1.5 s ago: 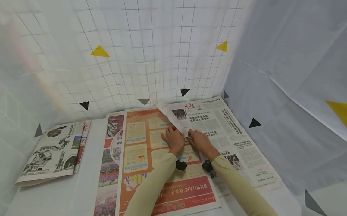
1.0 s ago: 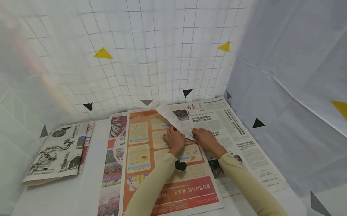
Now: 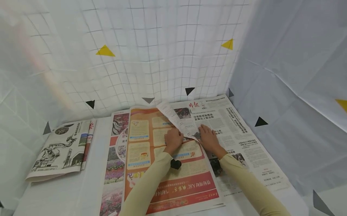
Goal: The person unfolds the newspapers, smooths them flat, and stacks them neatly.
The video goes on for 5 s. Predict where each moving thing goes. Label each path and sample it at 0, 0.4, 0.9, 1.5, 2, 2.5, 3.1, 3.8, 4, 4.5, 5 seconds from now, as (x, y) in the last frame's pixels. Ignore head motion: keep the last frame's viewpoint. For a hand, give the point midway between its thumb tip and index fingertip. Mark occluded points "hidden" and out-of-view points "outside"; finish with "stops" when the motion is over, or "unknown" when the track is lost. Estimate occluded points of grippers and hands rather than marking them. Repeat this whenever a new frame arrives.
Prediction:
newspaper with orange and red page: (168, 157) (167, 156) (167, 155) (167, 155) (168, 155) (168, 155) (167, 154) (170, 154) (171, 153) (172, 153) (176, 153)
left hand: (184, 136) (184, 136) (184, 135) (184, 136) (184, 136) (183, 137) (176, 137) (169, 137) (169, 137) (169, 137) (163, 137)
right hand: (202, 134) (203, 135) (203, 136) (200, 130) (197, 126) (194, 130) (198, 130) (203, 129) (197, 130) (191, 134) unknown

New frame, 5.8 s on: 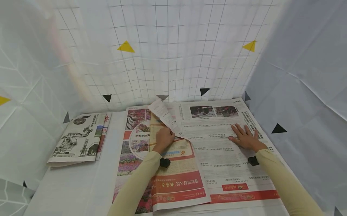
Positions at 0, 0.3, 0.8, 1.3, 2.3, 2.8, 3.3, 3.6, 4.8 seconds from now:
left hand: (176, 136) (176, 135) (172, 135) (164, 135) (161, 135) (154, 132) (141, 131) (134, 134) (140, 133)
right hand: (233, 131) (225, 131) (222, 132) (229, 132) unknown

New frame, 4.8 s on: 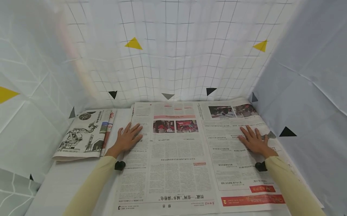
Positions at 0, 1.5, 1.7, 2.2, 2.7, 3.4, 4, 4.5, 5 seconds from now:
newspaper with robot drawing and city photo: (84, 134) (84, 134) (84, 134) (86, 135) (90, 136) (108, 133) (131, 131) (147, 129) (148, 129)
left hand: (145, 131) (135, 131) (118, 129) (106, 132) (109, 132) (125, 128) (147, 126) (161, 126) (140, 127)
right hand: (244, 131) (225, 134) (225, 134) unknown

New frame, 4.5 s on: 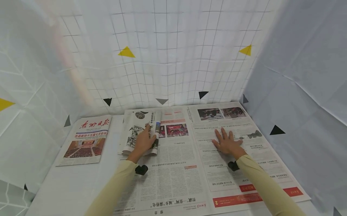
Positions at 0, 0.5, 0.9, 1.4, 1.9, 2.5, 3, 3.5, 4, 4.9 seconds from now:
newspaper with robot drawing and city photo: (142, 133) (143, 132) (147, 132) (153, 131) (155, 132) (161, 131) (162, 131) (160, 130) (160, 130) (167, 129)
left hand: (155, 130) (136, 131) (137, 134) (143, 134) (146, 134) (153, 129) (157, 128) (160, 126) (165, 127) (156, 139)

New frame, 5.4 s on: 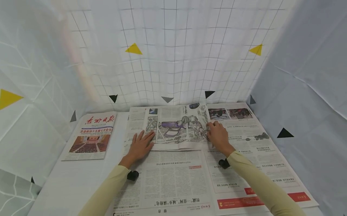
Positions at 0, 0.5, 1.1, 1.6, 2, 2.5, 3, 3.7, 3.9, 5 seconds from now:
left hand: (158, 139) (160, 143) (159, 143) (153, 135) (145, 134) (145, 135) (145, 130) (148, 123) stops
right hand: (211, 129) (212, 133) (214, 133) (216, 131) (215, 125) (216, 121) (219, 118) (221, 114) (221, 113) (214, 114)

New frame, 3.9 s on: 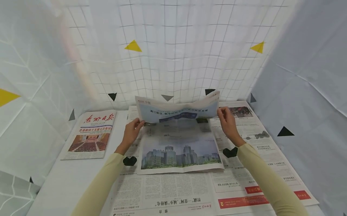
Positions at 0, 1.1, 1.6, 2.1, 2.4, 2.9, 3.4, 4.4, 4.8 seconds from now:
newspaper with robot drawing and city photo: (178, 132) (177, 133) (178, 135) (177, 137) (177, 141) (177, 145) (177, 146) stops
left hand: (148, 121) (146, 123) (146, 124) (145, 126) (145, 128) (149, 131) (148, 131) (143, 130) (143, 131)
right hand: (221, 112) (215, 113) (217, 113) (215, 115) (212, 121) (210, 128) (206, 130) (189, 135) (187, 134)

